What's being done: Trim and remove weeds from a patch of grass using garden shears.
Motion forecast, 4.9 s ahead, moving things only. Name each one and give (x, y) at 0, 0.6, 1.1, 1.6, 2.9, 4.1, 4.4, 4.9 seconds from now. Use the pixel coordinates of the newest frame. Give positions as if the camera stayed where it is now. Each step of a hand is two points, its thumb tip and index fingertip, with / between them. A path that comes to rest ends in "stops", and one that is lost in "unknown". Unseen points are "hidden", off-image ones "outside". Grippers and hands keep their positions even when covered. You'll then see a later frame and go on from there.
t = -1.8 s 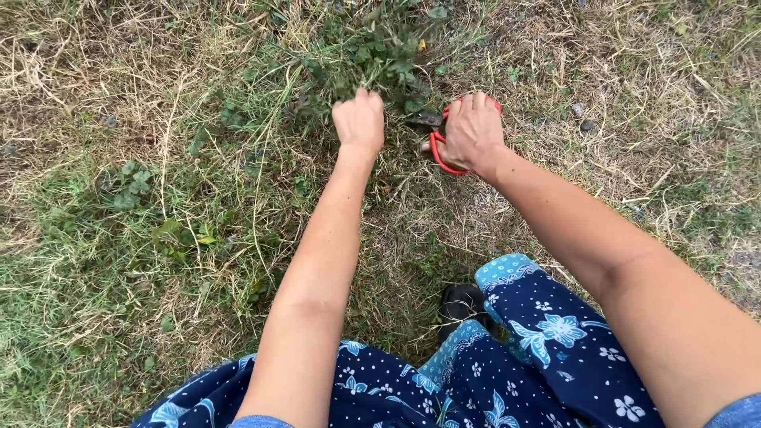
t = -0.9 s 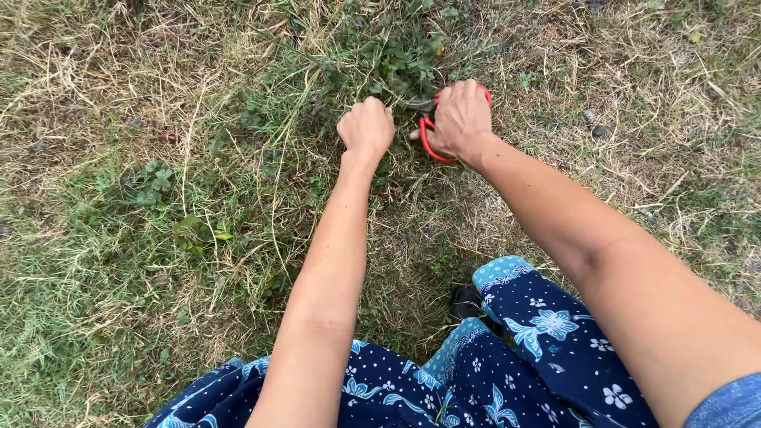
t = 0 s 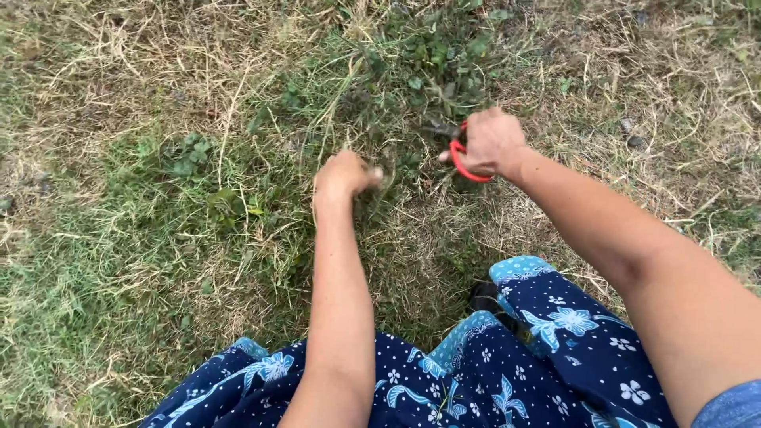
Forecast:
red-handled garden shears: (459, 143) (447, 145) (416, 144) (417, 147) (341, 160) (330, 180) (329, 180) (389, 160)
bunch of leafy weeds and grass stalks: (366, 145) (353, 159) (364, 117) (364, 117) (276, 137) (296, 123) (297, 117) (319, 105)
left hand: (380, 182)/(358, 189) (350, 198)/(352, 196) (373, 152)/(349, 119) (344, 183)/(302, 147) (251, 171)/(244, 168) (278, 150)/(272, 145) (274, 132)/(270, 133) (337, 153)/(311, 116)
right hand: (440, 157)/(489, 137) (432, 160)/(467, 142) (403, 157)/(441, 133) (404, 166)/(438, 130) (331, 177)/(363, 155) (320, 187)/(349, 161) (320, 202)/(359, 178) (378, 180)/(405, 146)

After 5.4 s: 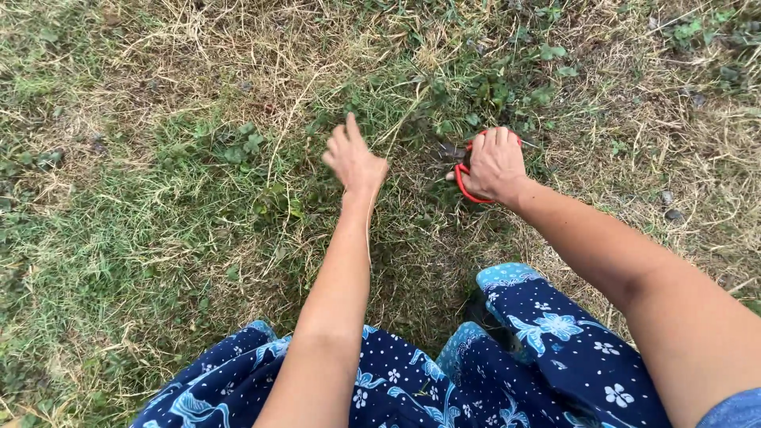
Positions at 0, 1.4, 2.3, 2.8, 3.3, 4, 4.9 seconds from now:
red-handled garden shears: (465, 163) (448, 164) (439, 152) (447, 165) (456, 181) (493, 157) (482, 149)
bunch of leafy weeds and grass stalks: (390, 113) (400, 114) (398, 114) (399, 113) (390, 112) (421, 89) (436, 87)
left hand: (365, 164)/(349, 117) (389, 132)/(385, 130) (382, 132)/(380, 134) (383, 125)/(380, 127) (369, 122)/(364, 121) (439, 130)/(416, 91) (429, 94)/(418, 100)
right hand: (447, 175)/(489, 147) (435, 173)/(472, 167) (428, 156)/(466, 138) (435, 183)/(476, 161) (445, 183)/(480, 187) (470, 163)/(525, 156) (478, 149)/(506, 158)

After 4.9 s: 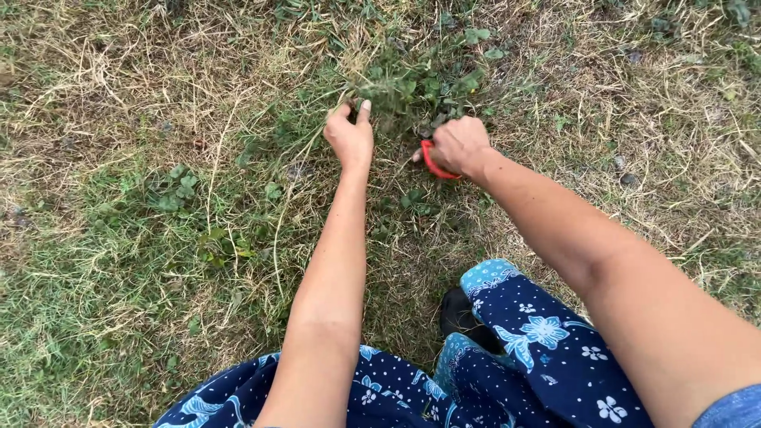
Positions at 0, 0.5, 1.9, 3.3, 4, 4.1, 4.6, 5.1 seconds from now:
red-handled garden shears: (430, 149) (431, 141) (413, 123) (412, 151) (407, 165) (406, 165) (419, 167) (418, 176)
bunch of leafy weeds and grass stalks: (371, 95) (370, 96) (357, 103) (367, 123) (364, 134) (364, 137) (351, 148) (356, 158)
left hand: (366, 103)/(357, 109) (362, 102)/(356, 107) (349, 116)/(348, 120) (388, 180)/(379, 176) (375, 155)/(368, 167) (380, 158)/(370, 170) (337, 167)/(345, 183) (368, 194)/(367, 198)
right hand: (426, 150)/(455, 154) (407, 156)/(458, 130) (417, 116)/(436, 98) (416, 147)/(427, 149) (395, 172)/(432, 170) (395, 174)/(433, 170) (404, 181)/(448, 177) (391, 180)/(435, 198)

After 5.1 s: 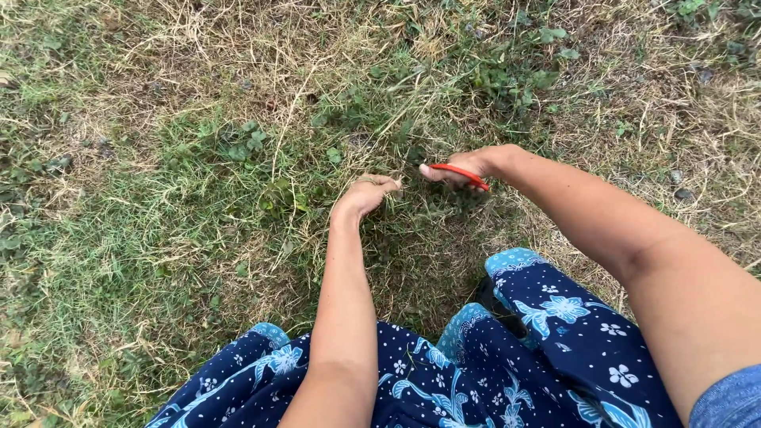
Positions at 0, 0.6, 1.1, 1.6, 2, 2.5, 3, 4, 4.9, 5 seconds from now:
red-handled garden shears: (449, 171) (452, 172) (469, 156) (479, 159) (466, 156) (468, 149) (478, 153) (484, 160) (470, 167) (457, 167)
bunch of leafy weeds and grass stalks: (390, 149) (392, 155) (401, 120) (405, 117) (408, 133) (409, 141) (414, 146) (389, 128) (398, 130) (403, 138)
left hand: (398, 185)/(396, 188) (399, 205)/(400, 207) (410, 138)/(408, 136) (391, 124)/(401, 126) (403, 155)/(402, 156) (417, 169)/(421, 164) (419, 178)/(427, 169) (389, 166)/(389, 160) (400, 154)/(410, 156) (401, 161)/(411, 167)
right hand: (423, 171)/(463, 195) (425, 172)/(469, 193) (447, 156)/(471, 174) (460, 161)/(495, 182) (444, 158)/(479, 175) (449, 148)/(482, 176) (449, 138)/(481, 173) (472, 169)/(507, 151) (453, 181)/(474, 156) (440, 178)/(468, 167)

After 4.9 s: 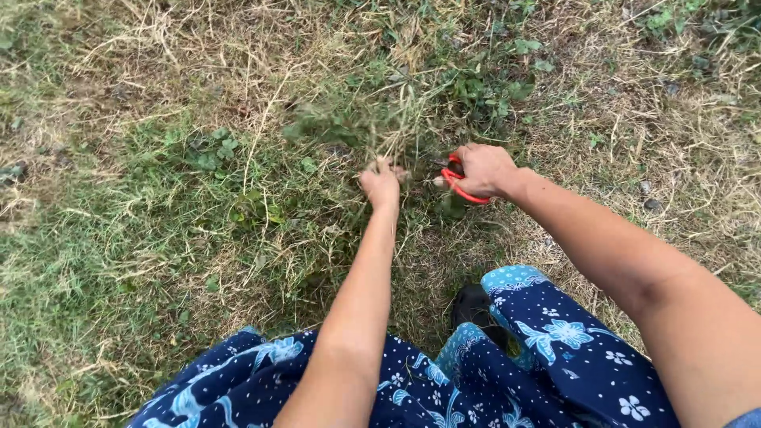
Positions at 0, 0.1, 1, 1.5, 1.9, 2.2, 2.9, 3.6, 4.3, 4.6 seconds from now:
red-handled garden shears: (452, 171) (440, 171) (424, 157) (405, 145) (396, 142) (397, 145) (384, 144) (406, 147) (439, 146) (442, 141)
bunch of leafy weeds and grass stalks: (380, 133) (386, 142) (392, 154) (389, 154) (391, 157) (387, 158) (383, 168) (365, 150) (335, 165) (321, 183)
left hand: (383, 158)/(393, 160) (384, 164)/(394, 171) (394, 177)/(399, 183) (395, 178)/(397, 182) (395, 180)/(399, 182) (399, 181)/(402, 184) (401, 184)/(405, 190) (378, 174)/(368, 163) (377, 190)/(372, 195) (386, 191)/(361, 194)
right hand: (435, 186)/(456, 161) (422, 183)/(450, 171) (401, 172)/(442, 166) (384, 149)/(428, 121) (399, 149)/(418, 148) (396, 146)/(418, 115) (381, 138)/(404, 122) (389, 159)/(427, 150) (420, 152)/(460, 154) (425, 149)/(471, 132)

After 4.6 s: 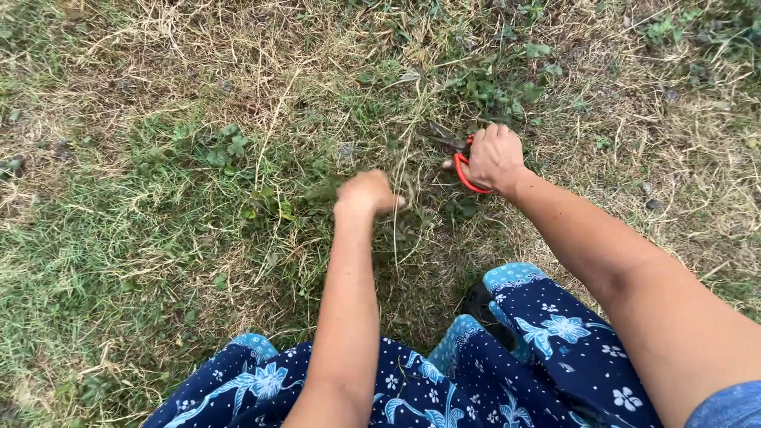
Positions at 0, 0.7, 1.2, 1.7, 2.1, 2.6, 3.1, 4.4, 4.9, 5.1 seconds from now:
red-handled garden shears: (461, 153) (433, 145) (438, 154) (432, 142) (445, 141) (449, 141) (471, 143) (430, 162) (424, 155) (421, 153)
bunch of leafy weeds and grass stalks: (339, 193) (367, 185) (367, 185) (367, 185) (367, 185) (367, 185) (367, 185) hidden hidden hidden
left hand: (404, 202)/(378, 205) (398, 210)/(397, 184) (400, 208)/(397, 182) (400, 207)/(397, 181) (400, 207)/(397, 180) (403, 207)/(401, 180) (401, 206)/(400, 180) (377, 191)/(349, 166) stops
right hand: (445, 161)/(491, 145) (411, 136)/(452, 161) (414, 158)/(460, 172) (408, 148)/(452, 154) (422, 153)/(470, 126) (424, 158)/(473, 130) (451, 165)/(494, 126) (427, 153)/(448, 159) (423, 148)/(446, 153) (402, 165)/(446, 131)

